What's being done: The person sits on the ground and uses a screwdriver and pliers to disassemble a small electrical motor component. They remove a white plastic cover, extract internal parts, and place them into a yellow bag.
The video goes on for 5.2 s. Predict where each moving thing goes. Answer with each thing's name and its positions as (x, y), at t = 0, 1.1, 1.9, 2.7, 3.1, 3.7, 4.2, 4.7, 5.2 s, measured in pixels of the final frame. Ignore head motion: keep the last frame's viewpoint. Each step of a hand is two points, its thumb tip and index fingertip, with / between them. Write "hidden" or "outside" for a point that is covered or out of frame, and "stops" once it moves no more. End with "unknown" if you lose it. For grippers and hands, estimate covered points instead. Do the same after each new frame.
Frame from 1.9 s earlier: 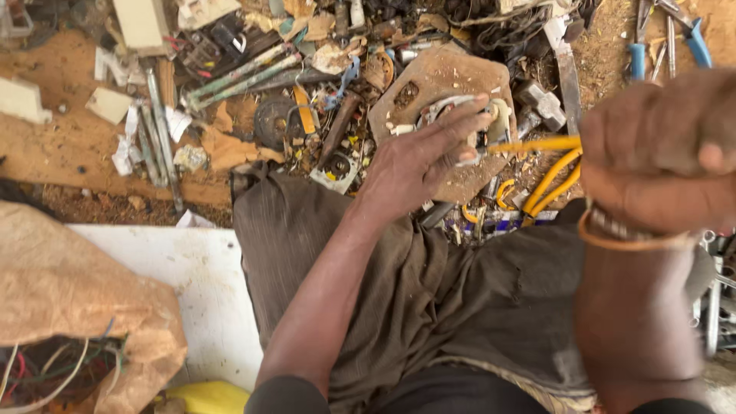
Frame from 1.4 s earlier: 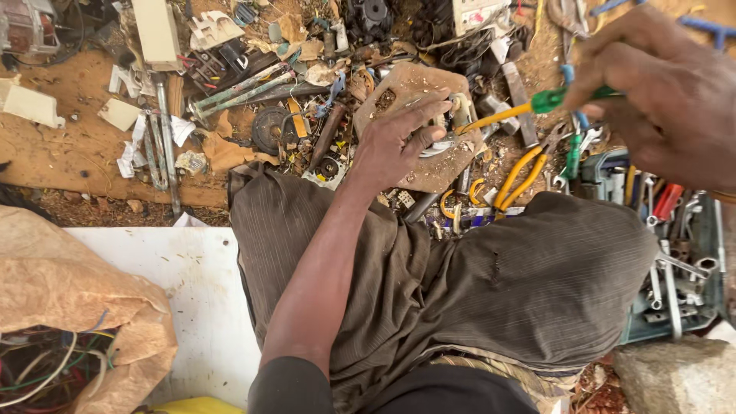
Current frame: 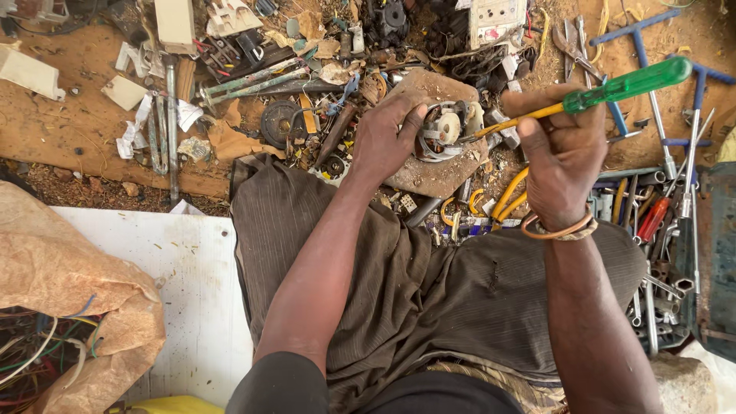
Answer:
green-handled screwdriver with yellow shaft: (563, 107) (606, 142) (474, 152) (505, 200) (571, 164) (603, 175) (595, 178) (591, 136) (570, 155)
small electric motor: (446, 127) (448, 131) (443, 131) (441, 131) (441, 131) (451, 124) (456, 127) (447, 142) (435, 128)
left hand: (422, 111)/(420, 98) (427, 114)/(422, 101) (425, 112)/(420, 100) (197, 394)/(202, 391) (189, 384)/(167, 379) (461, 147)/(472, 119) (474, 150)/(465, 119) (476, 134)/(472, 133) (407, 200)/(403, 183)
right hand: (523, 116)/(544, 100) (533, 132)/(531, 135) (464, 148)/(470, 151) (482, 207)/(480, 211) (554, 165)/(541, 175) (595, 166)/(622, 156) (595, 172)/(613, 156) (597, 117)/(616, 105) (533, 164)/(539, 154)

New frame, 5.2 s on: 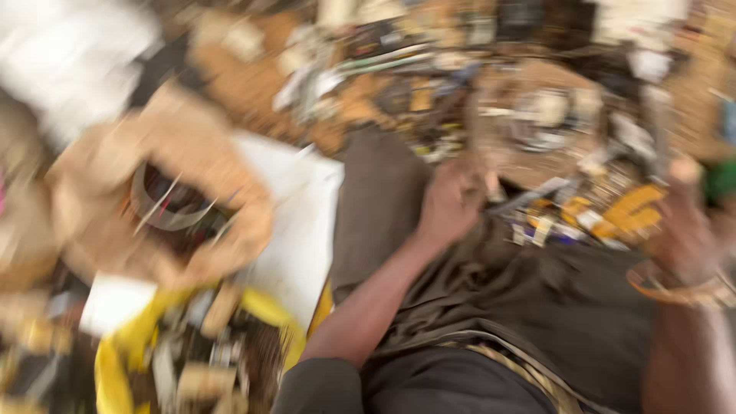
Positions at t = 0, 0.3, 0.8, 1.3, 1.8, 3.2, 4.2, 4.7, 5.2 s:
green-handled screwdriver with yellow shaft: (719, 182) (506, 210) (269, 314) (273, 302) (272, 296) (267, 329) (272, 290) stops
yellow bag of parts: (195, 356) (195, 356) (195, 356) (211, 400) (230, 387) (227, 399) (236, 399) (245, 393) (245, 390)
beige cylindrical capacitor: (221, 310) (221, 310) (221, 310) (221, 310) (221, 310) outside outside stops
left hand: (491, 184)/(492, 167) (401, 269)/(396, 256) (225, 341)/(217, 322) (159, 383)/(124, 409) (180, 372)/(171, 401) (225, 394)/(216, 369) (348, 338)/(322, 334) (355, 396)/(351, 374) (365, 393)/(354, 377)
right hand: (661, 185)/(673, 175) (514, 227)/(509, 216) (316, 292)/(320, 288) (306, 298)/(312, 287) (295, 295)/(318, 284) (305, 314)/(314, 305) (303, 297)/(338, 291) (299, 294)/(333, 281) (303, 294)/(338, 282)

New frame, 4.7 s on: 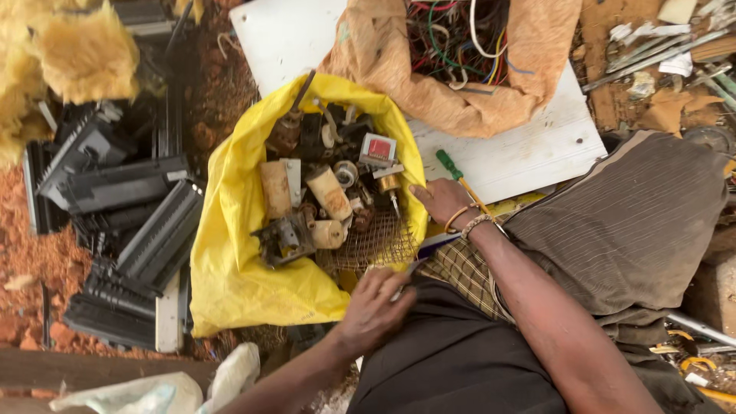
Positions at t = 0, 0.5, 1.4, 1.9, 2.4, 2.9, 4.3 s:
yellow bag of parts: (308, 213) (308, 210) (299, 226) (277, 222) (287, 224) (301, 220) (335, 229)
left hand: (395, 304)/(409, 288) (379, 301)/(381, 283) (274, 143)/(243, 106) (397, 150)/(395, 152) (406, 149)/(396, 144) (333, 114)/(323, 115) (387, 115)/(379, 105)
right hand: (408, 188)/(435, 205) (409, 190)/(437, 209) (375, 252)/(398, 265) (398, 243)/(391, 240) (407, 250)/(403, 244) (400, 207)/(402, 214) (380, 282)/(375, 265)

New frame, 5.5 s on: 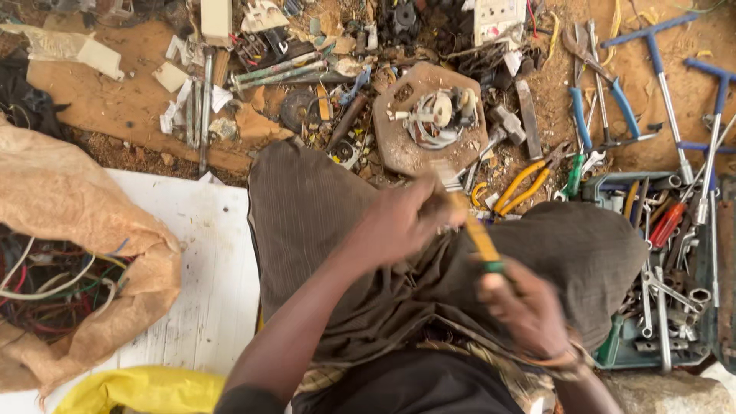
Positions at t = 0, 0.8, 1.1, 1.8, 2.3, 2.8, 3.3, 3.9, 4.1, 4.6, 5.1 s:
green-handled screwdriver with yellow shaft: (485, 251) (555, 149) (548, 138) (567, 143) (560, 124) (544, 129) (539, 132) (545, 133) (530, 134) (578, 167) (543, 112)
small electric motor: (438, 116) (463, 121) (468, 118) (468, 121) (471, 126) (465, 125) (466, 124) (468, 124) (469, 124) (471, 131) (462, 131)
left hand: (440, 199)/(436, 185) (468, 147)/(490, 138) (463, 150)/(487, 138) (482, 141)/(483, 97) (486, 143)/(484, 98) (473, 154)/(489, 120) (469, 151)/(482, 135) (471, 152)/(485, 133) (475, 154)/(491, 131) (487, 143)/(492, 101) (474, 157)/(458, 92)
right hand: (491, 281)/(481, 257) (578, 169)/(588, 151) (575, 159)/(587, 144) (593, 164)/(602, 148) (586, 153)/(589, 123) (572, 159)/(567, 130) (578, 166)/(559, 138) (587, 151)/(571, 141) (573, 172)/(556, 147) (603, 204)/(605, 179) (505, 155)/(527, 162)

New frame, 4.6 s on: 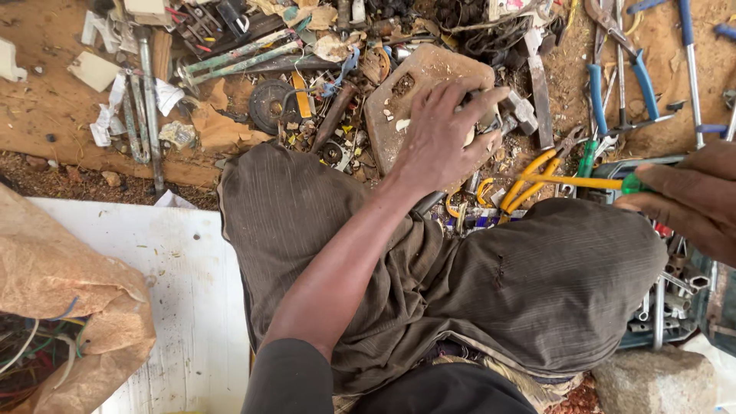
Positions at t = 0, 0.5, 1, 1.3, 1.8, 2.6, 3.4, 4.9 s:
green-handled screwdriver with yellow shaft: (615, 184) (575, 116) (552, 95) (541, 80) (524, 67) (625, 137) (627, 107) (541, 130)
left hand: (498, 138)/(506, 89) (481, 153)/(465, 76) (475, 151)/(473, 75) (467, 150)/(472, 83) (470, 149)/(475, 79) (496, 124)/(502, 112) (503, 127)/(504, 117) (503, 127)/(501, 117)
right hand: (629, 212)/(632, 183) (523, 158)/(546, 166) (489, 117)/(510, 133) (492, 110)/(508, 120) (489, 112)/(513, 87) (643, 166)/(648, 136) (618, 121)/(601, 109) (599, 164)/(577, 131)

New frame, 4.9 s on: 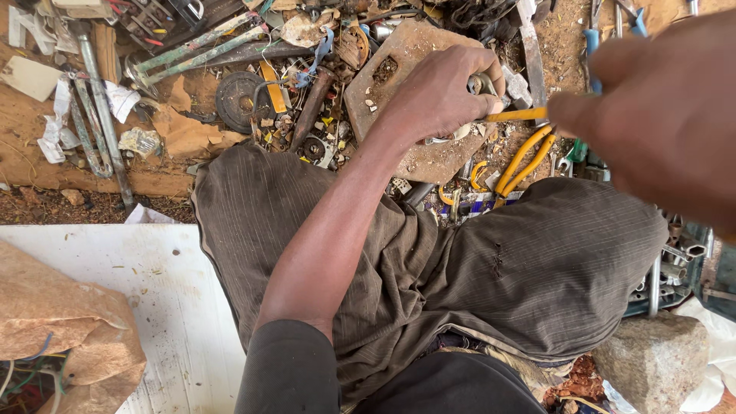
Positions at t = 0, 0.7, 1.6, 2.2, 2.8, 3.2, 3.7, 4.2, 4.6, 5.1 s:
green-handled screwdriver with yellow shaft: (538, 113) (590, 108) (554, 121) (537, 115) (583, 122) (584, 118) (583, 117) (587, 126) (593, 115) (583, 121)
right hand: (602, 148)/(577, 111) (612, 131)/(621, 106) (611, 143)/(585, 108) (594, 122)/(603, 101) (620, 135)/(612, 117) (617, 157)/(635, 132) (628, 136)/(630, 110) (628, 138)/(616, 127) (634, 136)/(632, 109) (629, 138)/(649, 126)

